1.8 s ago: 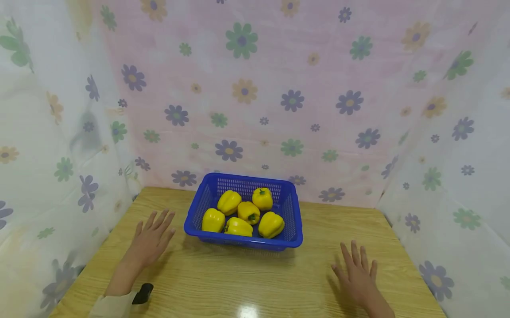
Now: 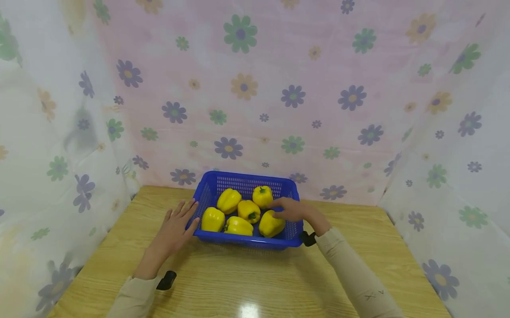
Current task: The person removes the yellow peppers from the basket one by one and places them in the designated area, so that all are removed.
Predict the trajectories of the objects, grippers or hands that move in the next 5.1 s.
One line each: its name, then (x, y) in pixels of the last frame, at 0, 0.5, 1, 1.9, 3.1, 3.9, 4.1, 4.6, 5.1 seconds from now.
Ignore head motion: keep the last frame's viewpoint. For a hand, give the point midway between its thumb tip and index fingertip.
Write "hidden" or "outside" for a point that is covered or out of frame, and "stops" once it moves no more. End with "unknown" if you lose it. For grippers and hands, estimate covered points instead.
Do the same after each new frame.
right hand: (274, 212) (268, 213) (272, 219) (268, 223) (269, 223) (267, 224) (267, 225) (268, 221) (270, 214)

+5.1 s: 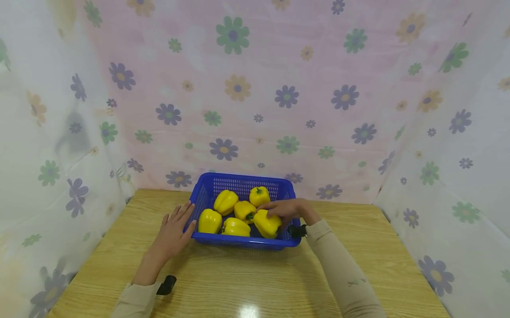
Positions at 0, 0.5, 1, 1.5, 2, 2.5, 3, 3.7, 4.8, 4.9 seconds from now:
yellow bell pepper: (267, 223) (264, 214) (266, 212) (274, 211) (289, 219) (305, 219) (317, 220) (320, 223) (313, 217) (313, 216)
right hand: (266, 214) (268, 204) (272, 202) (286, 201) (301, 210) (320, 212) (333, 214) (333, 216) (323, 210) (322, 209)

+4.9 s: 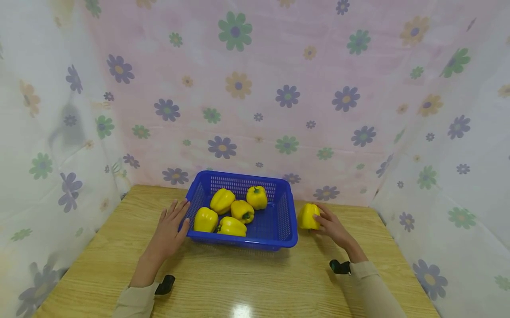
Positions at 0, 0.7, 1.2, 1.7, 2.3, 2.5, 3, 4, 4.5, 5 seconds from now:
yellow bell pepper: (310, 216) (307, 211) (305, 209) stops
right hand: (319, 210) (317, 205) (311, 202) (310, 201) (310, 202) (311, 202) (310, 201) (317, 198) (312, 192) (293, 185)

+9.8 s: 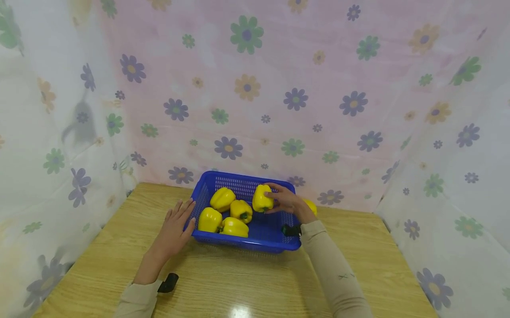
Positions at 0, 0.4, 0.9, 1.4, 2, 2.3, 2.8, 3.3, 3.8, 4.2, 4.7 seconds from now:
yellow bell pepper: (263, 198) (263, 196) (264, 191) (267, 195) (275, 210) (286, 220) (304, 236) (318, 244) (323, 245) (327, 237) (332, 225)
right hand: (268, 190) (269, 188) (272, 182) (277, 185) (286, 200) (298, 210) (319, 227) (332, 238) (335, 235) (341, 229) (343, 217)

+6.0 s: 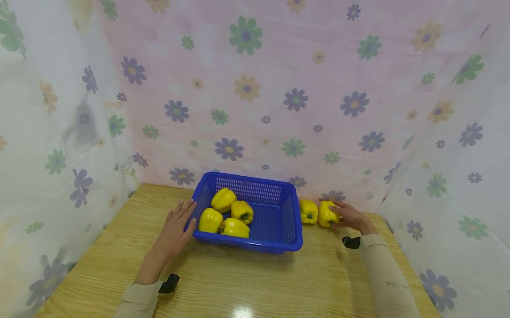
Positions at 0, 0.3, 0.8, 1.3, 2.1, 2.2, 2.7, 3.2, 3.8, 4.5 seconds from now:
right hand: (335, 204) (332, 203) (332, 202) (332, 202) (339, 204) (340, 204) (338, 206) (328, 211) (305, 210) (278, 195)

